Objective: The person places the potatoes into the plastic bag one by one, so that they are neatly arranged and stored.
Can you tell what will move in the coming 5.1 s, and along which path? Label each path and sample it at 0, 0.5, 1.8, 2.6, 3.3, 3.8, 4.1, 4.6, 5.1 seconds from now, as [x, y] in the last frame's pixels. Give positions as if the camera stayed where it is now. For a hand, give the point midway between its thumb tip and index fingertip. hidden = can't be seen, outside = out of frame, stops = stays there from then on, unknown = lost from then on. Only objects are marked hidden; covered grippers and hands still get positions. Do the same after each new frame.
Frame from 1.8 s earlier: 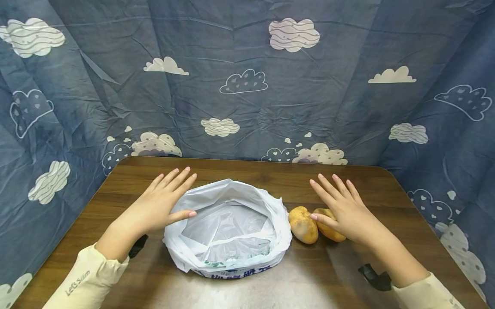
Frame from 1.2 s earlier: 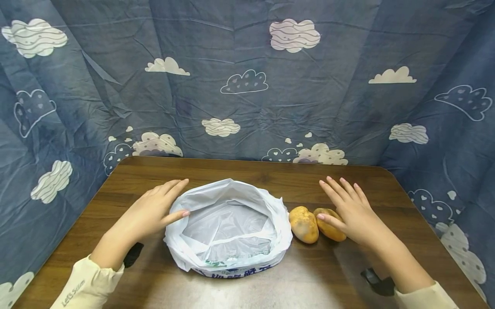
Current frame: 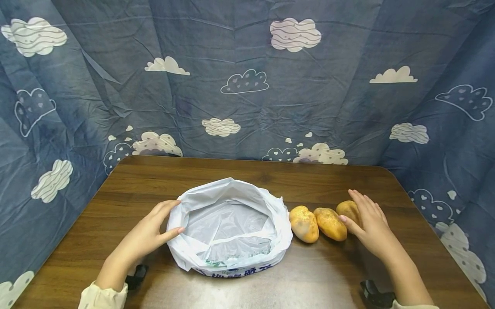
yellow potato: [350, 216] [350, 216] [355, 214] [356, 203] [337, 198] [310, 197] [283, 197] [253, 203] [228, 212]
right hand: [350, 202] [360, 204] [364, 210] [365, 201] [349, 199] [320, 196] [295, 196] [263, 202] [236, 210]

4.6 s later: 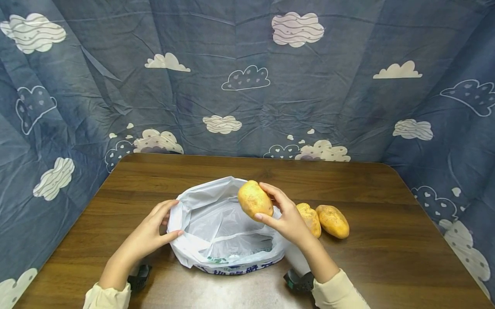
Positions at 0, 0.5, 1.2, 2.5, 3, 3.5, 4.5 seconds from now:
yellow potato: [255, 201] [229, 210] [209, 222] [203, 230] stops
right hand: [265, 200] [238, 208] [215, 219] [216, 218] [221, 216] [240, 204] [282, 197]

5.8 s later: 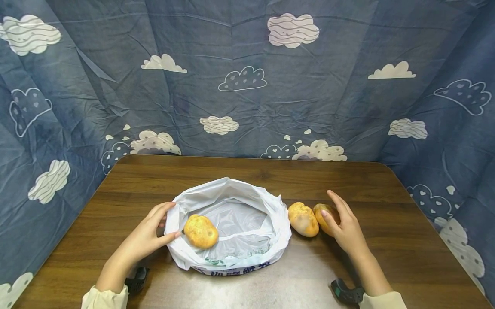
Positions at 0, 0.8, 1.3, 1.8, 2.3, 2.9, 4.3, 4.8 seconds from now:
yellow potato: [328, 220] [328, 220] [329, 220] [331, 218] [330, 213] [315, 213] [266, 213] [245, 214]
right hand: [330, 200] [334, 210] [334, 210] [337, 209] [337, 206] [322, 206] [272, 210] [251, 209]

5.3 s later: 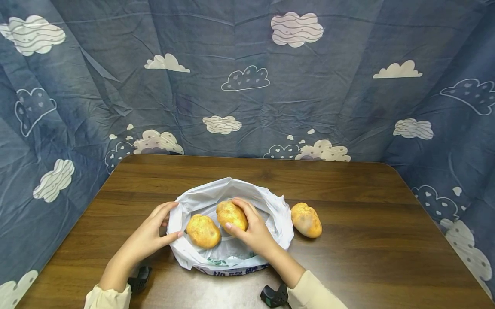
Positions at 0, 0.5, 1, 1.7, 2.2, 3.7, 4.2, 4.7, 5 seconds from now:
right hand: [237, 212] [231, 214] [233, 216] [234, 214] [246, 208] [311, 203] [319, 210] [318, 213] [318, 214]

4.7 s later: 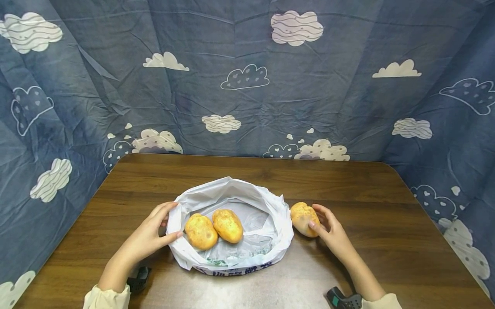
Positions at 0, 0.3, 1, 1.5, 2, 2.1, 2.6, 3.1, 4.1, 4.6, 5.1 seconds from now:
yellow potato with gray patch: [306, 220] [306, 220] [309, 215] [310, 210] [304, 207] [301, 207] [283, 207] [260, 211] [255, 218] stops
right hand: [318, 213] [317, 214] [321, 211] [324, 206] [318, 205] [316, 205] [298, 205] [274, 209] [266, 213] stops

